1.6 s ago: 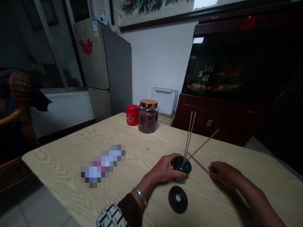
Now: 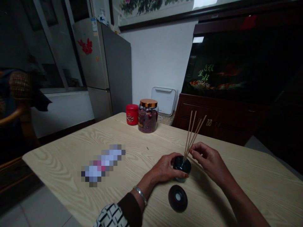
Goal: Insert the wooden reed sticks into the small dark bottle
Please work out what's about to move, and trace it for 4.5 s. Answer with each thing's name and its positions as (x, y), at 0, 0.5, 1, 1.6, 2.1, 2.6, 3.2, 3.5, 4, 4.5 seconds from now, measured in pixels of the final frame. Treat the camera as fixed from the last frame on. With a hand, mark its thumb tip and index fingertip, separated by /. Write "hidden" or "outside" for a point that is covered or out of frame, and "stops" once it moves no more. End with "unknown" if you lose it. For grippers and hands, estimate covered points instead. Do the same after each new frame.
wooden reed stick: hidden hidden hidden (228, 138) (221, 133) (223, 132) (191, 136) hidden hidden hidden
wooden reed stick: hidden hidden hidden (219, 184) (219, 184) (219, 184) (219, 184) (219, 184) (215, 180) (213, 164)
right hand: (190, 150)/(191, 152) (209, 166)/(209, 168) unknown

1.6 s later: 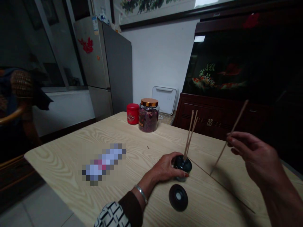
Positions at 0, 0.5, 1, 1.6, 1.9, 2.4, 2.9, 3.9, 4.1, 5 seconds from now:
small dark glass bottle: (182, 168) (182, 168) (182, 168) (182, 168) (182, 168) (182, 168) (182, 168) (182, 168) (182, 168) (186, 152)
wooden reed stick: (229, 137) (222, 132) (224, 131) (192, 136) hidden hidden hidden hidden hidden hidden
wooden reed stick: (221, 184) (221, 184) (221, 184) (221, 184) (221, 184) (216, 180) (214, 163) (203, 134) (193, 135) hidden
bunch of wooden reed sticks: hidden hidden hidden (189, 135) (189, 135) (189, 135) (189, 135) (189, 135) (189, 135) (193, 125)
left hand: (189, 178)/(186, 158) (189, 178)/(185, 158) (189, 178)/(186, 159) (189, 178)/(186, 158) (189, 178)/(186, 159) (189, 179)/(186, 158) (189, 179)/(186, 158) (189, 178)/(186, 158) (189, 178)/(186, 157) (179, 173)/(176, 149)
right hand: (225, 140)/(226, 137) (214, 137)/(216, 135) (216, 137)/(217, 135) (194, 149)/(194, 151) (213, 170)/(213, 173) (217, 176)/(214, 175) (215, 164)/(215, 166) (197, 143)/(199, 138) (190, 149)/(191, 146) (185, 151)/(185, 145)

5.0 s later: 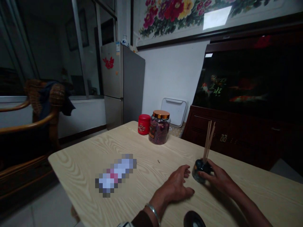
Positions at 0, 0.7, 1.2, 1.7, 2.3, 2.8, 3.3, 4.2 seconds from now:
small dark glass bottle: (201, 172) (200, 162) (200, 162) (200, 162) (200, 162) (200, 162) (199, 180) (197, 187)
bunch of wooden reed sticks: (208, 142) (206, 136) (206, 136) (206, 136) (206, 136) (206, 136) (207, 149) (241, 208)
left hand: (195, 197)/(189, 166) (193, 187)/(193, 177) (196, 187)/(198, 167) (223, 143)/(208, 99) (204, 167)/(195, 133) (191, 174)/(189, 168) (204, 198)/(194, 164) (207, 205)/(198, 176)
right hand: (200, 171)/(199, 163) (210, 182)/(210, 185) (233, 182)/(224, 171) unknown

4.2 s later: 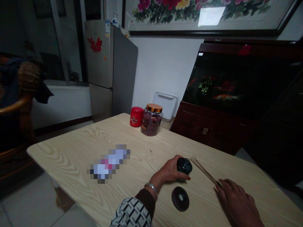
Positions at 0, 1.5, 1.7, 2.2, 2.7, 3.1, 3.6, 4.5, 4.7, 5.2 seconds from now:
small dark glass bottle: (183, 169) (183, 167) (184, 167) (183, 167) (183, 167) (184, 167) (183, 167) (183, 166) (184, 167) (190, 187)
round black bottle cap: (180, 199) (189, 156) (189, 156) (189, 157) (188, 157) (188, 157) (189, 158) (189, 157) (189, 157) (195, 171)
bunch of wooden reed sticks: (214, 181) hidden hidden hidden hidden hidden (237, 195) stops
right hand: (218, 188)/(216, 182) (189, 161)/(190, 151) (188, 161)/(187, 152) (192, 160)/(196, 146) (193, 165)/(201, 148) (193, 167)/(203, 146) (193, 165)/(204, 147) (188, 159)/(188, 150) (187, 160)/(188, 150) (190, 172)/(189, 161)

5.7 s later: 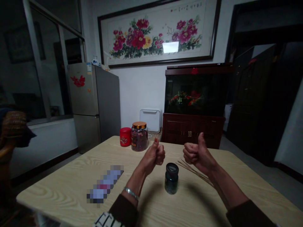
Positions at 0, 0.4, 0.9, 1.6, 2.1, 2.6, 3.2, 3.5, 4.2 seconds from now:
small dark glass bottle: (171, 181) (171, 181) (171, 181) (170, 178) (168, 177) (169, 176) (169, 177) (169, 179) (166, 174)
round black bottle cap: (172, 168) (172, 168) (172, 168) (169, 167) (169, 167) (169, 167) (171, 167) (170, 157) (179, 177)
left hand: (156, 139)/(157, 155) (148, 136)/(153, 157) (148, 143)/(153, 161) (175, 188)/(175, 173) (176, 187)/(175, 173) (176, 187)/(174, 171) (176, 187)/(174, 172) (177, 188)/(173, 172) (172, 180)/(169, 167)
right hand: (199, 134)/(195, 153) (204, 136)/(202, 157) (194, 143)/(195, 162) (169, 171)/(170, 167) (170, 175)/(164, 165) (169, 177)/(164, 157) (173, 174)/(166, 165) (174, 163)/(170, 152) (176, 178)/(181, 172)

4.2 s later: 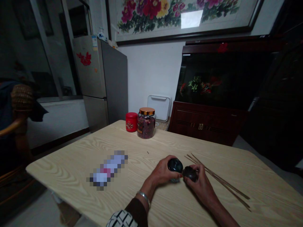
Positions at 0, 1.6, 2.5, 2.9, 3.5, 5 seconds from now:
round black bottle cap: (190, 174) (183, 193) stops
wooden reed stick: hidden (214, 138) (190, 134) (190, 141) (190, 141) hidden
right hand: (186, 175)/(193, 169) (215, 140)/(215, 138) (185, 140)/(185, 139) unknown

